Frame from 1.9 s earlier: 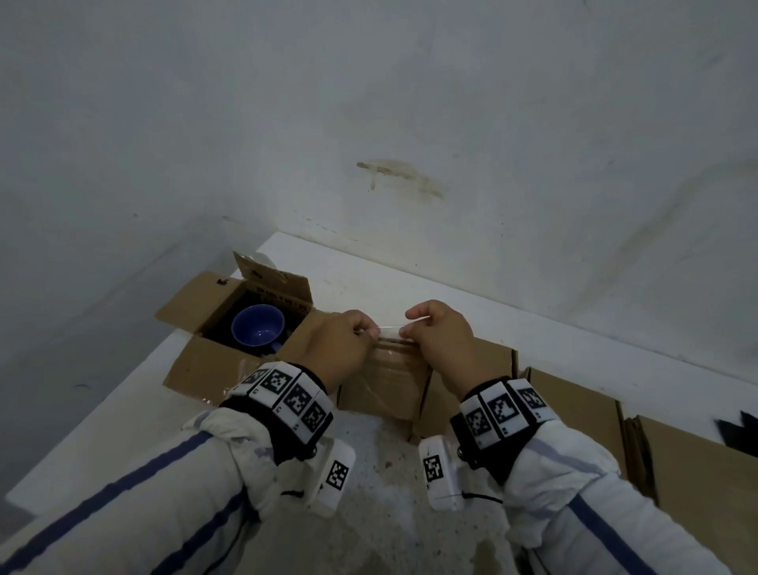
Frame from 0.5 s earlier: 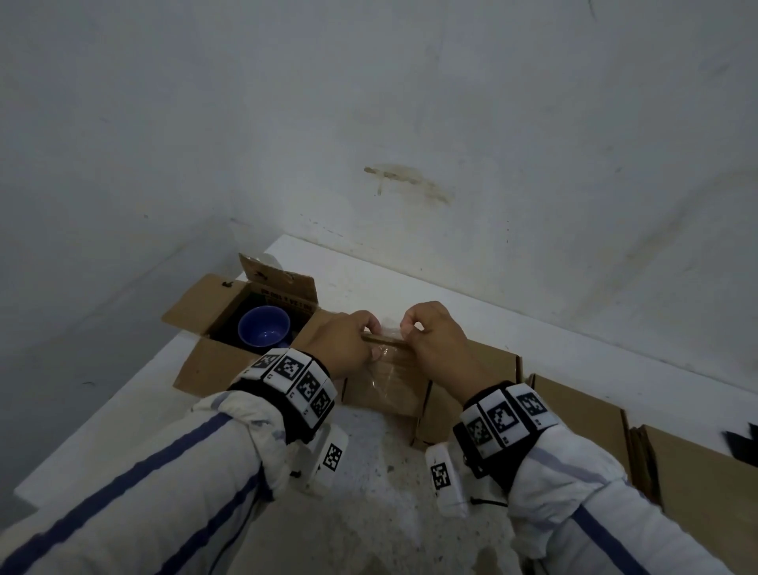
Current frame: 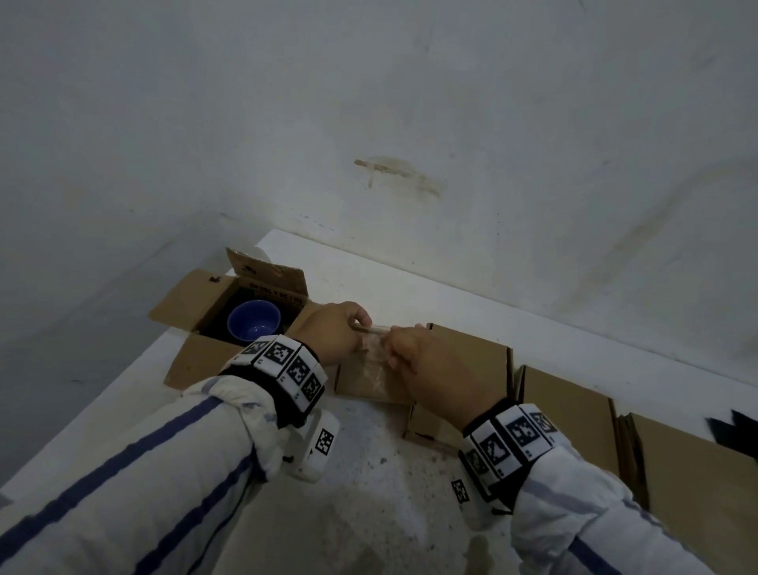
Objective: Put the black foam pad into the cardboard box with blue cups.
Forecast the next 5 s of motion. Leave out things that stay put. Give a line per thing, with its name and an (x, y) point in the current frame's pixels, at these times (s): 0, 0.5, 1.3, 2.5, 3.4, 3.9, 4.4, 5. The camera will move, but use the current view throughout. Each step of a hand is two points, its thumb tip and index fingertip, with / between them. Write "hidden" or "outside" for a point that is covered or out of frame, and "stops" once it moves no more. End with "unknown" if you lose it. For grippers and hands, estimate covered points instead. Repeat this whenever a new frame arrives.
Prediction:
small taped cardboard box: (371, 370) (374, 362) (378, 373) (384, 357) (380, 345) stops
open cardboard box with blue cup: (239, 326) (239, 326) (239, 326) (239, 326) (239, 326) (239, 326) (239, 326) (257, 324)
black foam pad 1: (737, 434) (737, 434) (737, 434) (737, 434) outside outside outside (276, 329)
left hand: (364, 341)/(369, 328) (374, 334)/(368, 320) (376, 358)/(359, 333) (352, 387)/(363, 374) outside outside (648, 402)/(655, 390) (237, 351)/(240, 324)
right hand: (392, 351)/(392, 364) (395, 393)/(389, 393) (382, 349)/(392, 338) (399, 442)/(396, 424) outside outside (670, 432)/(660, 363) (301, 335)/(291, 303)

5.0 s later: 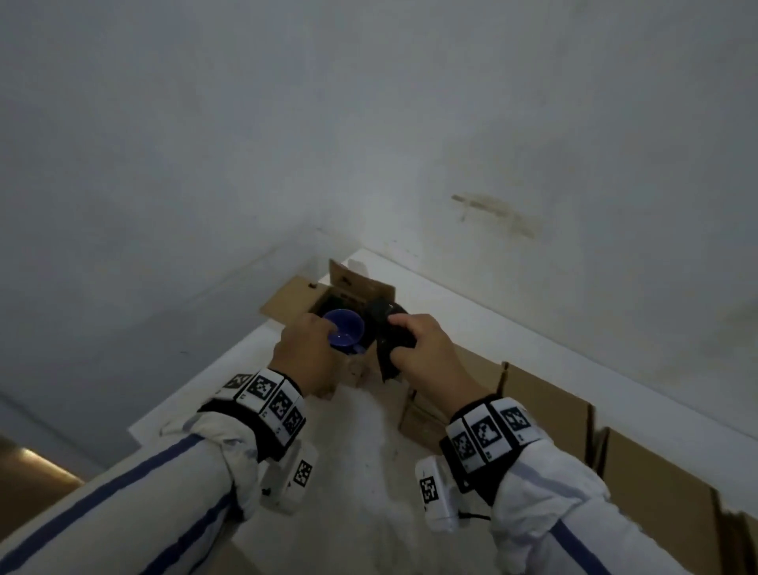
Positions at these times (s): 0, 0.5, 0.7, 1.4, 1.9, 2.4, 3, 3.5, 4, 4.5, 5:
open cardboard box with blue cup: (343, 332) (351, 352) (357, 354) (360, 357) (356, 359) (356, 359) (356, 359) (356, 359) (356, 359) (356, 359) (369, 369)
black foam pad 1: (388, 338) (352, 360) (352, 364) hidden hidden hidden hidden hidden hidden hidden hidden
black foam pad 2: outside outside outside outside outside outside outside outside (550, 353) (371, 296) (372, 324)
left hand: (332, 353)/(337, 329) (341, 374)/(339, 370) (347, 379)/(345, 373) (345, 370)/(339, 371) (548, 373)/(543, 380) outside outside outside (577, 342)/(554, 320) (369, 307)/(374, 299) (349, 317)/(361, 302)
right hand: (395, 349)/(388, 318) (363, 354)/(360, 356) (369, 366)/(361, 363) (370, 379)/(364, 381) (580, 396)/(556, 386) outside outside outside (575, 350)/(583, 348) (375, 301)/(373, 271) (378, 344)/(388, 350)

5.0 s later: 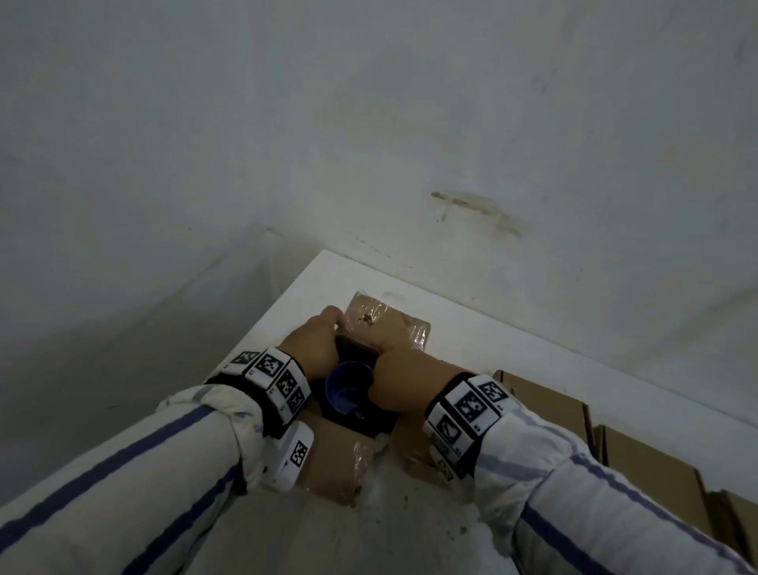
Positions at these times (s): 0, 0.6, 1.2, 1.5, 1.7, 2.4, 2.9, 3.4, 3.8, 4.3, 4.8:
open cardboard box with blue cup: (355, 397) (355, 399) (307, 367) (307, 367) (307, 367) (307, 367) (307, 367) (307, 367) (307, 367) (307, 367) (344, 400)
black foam pad 3: outside outside outside outside outside outside outside outside (600, 402) (395, 339) (343, 383)
left hand: (332, 349)/(344, 329) (324, 351)/(342, 334) (498, 346)/(509, 338) (695, 431)/(703, 432) outside outside outside outside (661, 385)/(626, 345) (399, 327)/(410, 315) (315, 351)/(320, 337)
right hand: (375, 384)/(384, 385) (382, 395)/(389, 388) (511, 368)/(500, 373) (725, 450)/(692, 444) outside outside outside outside (713, 452)/(691, 402) (430, 351)/(417, 277) (353, 355)/(359, 370)

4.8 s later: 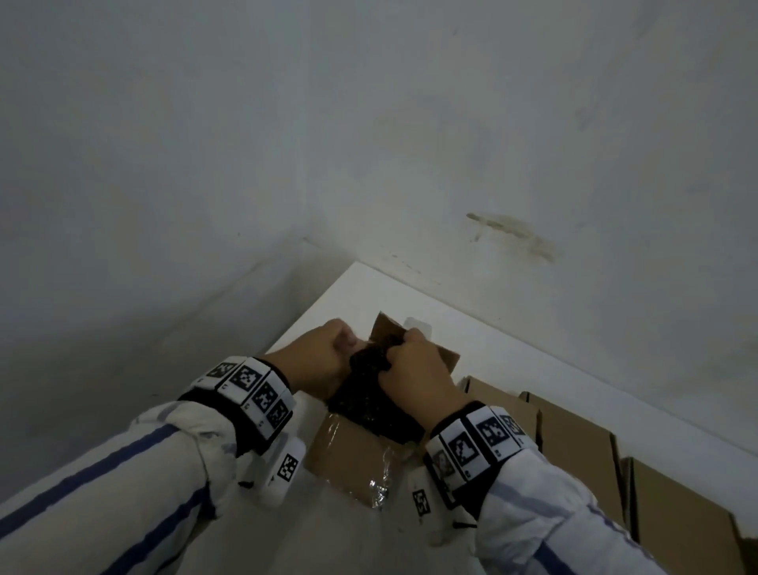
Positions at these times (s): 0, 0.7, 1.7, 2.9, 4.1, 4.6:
open cardboard box with blue cup: (367, 409) (368, 418) (390, 397) stops
black foam pad 3: (370, 391) (354, 400) hidden hidden hidden hidden
black foam pad 4: outside outside outside outside (477, 401) (370, 365)
left hand: (352, 355)/(357, 343) (332, 387)/(346, 360) (489, 375)/(482, 367) outside (515, 371)/(532, 367) (355, 358)/(365, 341)
right hand: (388, 363)/(392, 378) (371, 403)/(360, 401) (493, 396)/(477, 388) outside (552, 406)/(570, 396) (366, 343)/(375, 325)

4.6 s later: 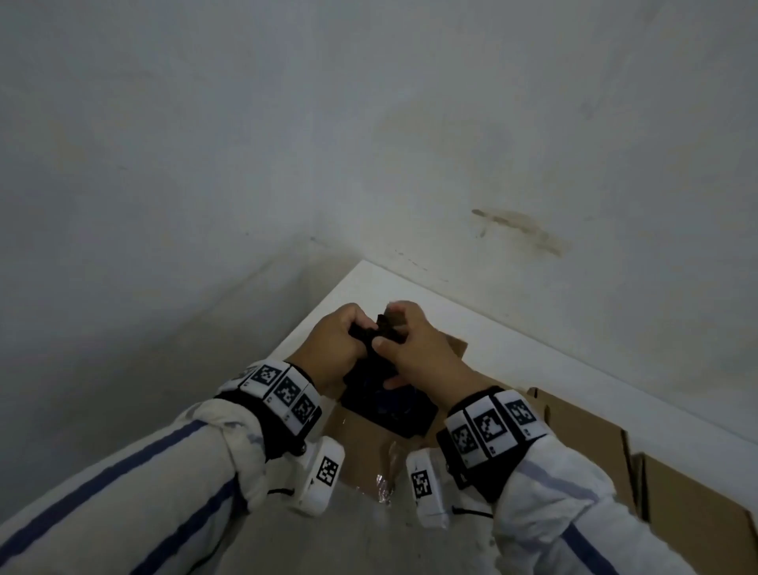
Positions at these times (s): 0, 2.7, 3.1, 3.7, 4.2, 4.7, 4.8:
open cardboard box with blue cup: (381, 415) (398, 420) (395, 428) (336, 362) stops
black foam pad 4: (377, 362) (360, 351) (359, 364) hidden hidden hidden hidden
left hand: (360, 354)/(370, 336) (352, 375)/(366, 345) (355, 374)/(366, 341) (579, 418)/(569, 416) outside outside outside
right hand: (371, 338)/(380, 321) (391, 360)/(384, 355) (387, 375)/(375, 368) (613, 421)/(587, 405) outside outside outside

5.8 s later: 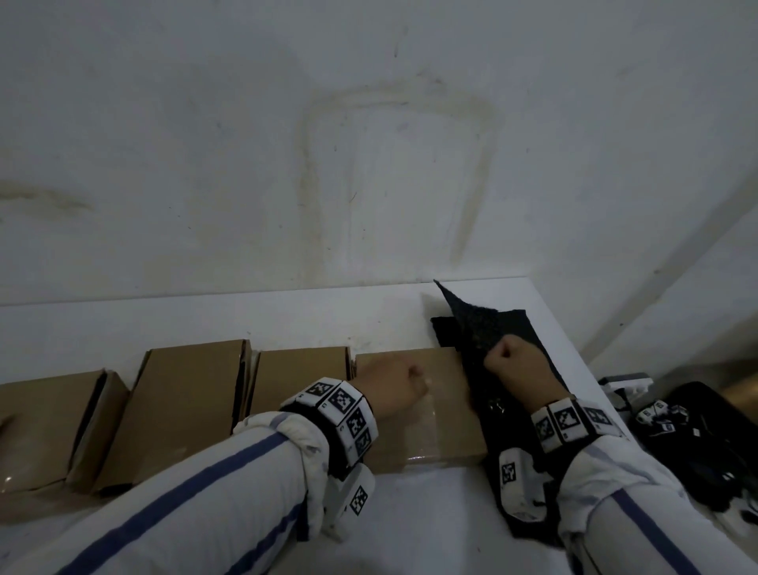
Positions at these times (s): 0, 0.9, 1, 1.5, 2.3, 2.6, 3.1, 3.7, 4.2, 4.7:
black foam pad 5: (495, 385) (150, 362) (96, 389) outside outside outside outside outside outside outside
left hand: (427, 375)/(422, 372) (37, 318)/(62, 324) outside outside outside outside outside outside outside outside
right hand: (492, 361)/(500, 366) (178, 339)/(177, 285) (122, 338)/(128, 315) outside outside outside outside outside outside outside

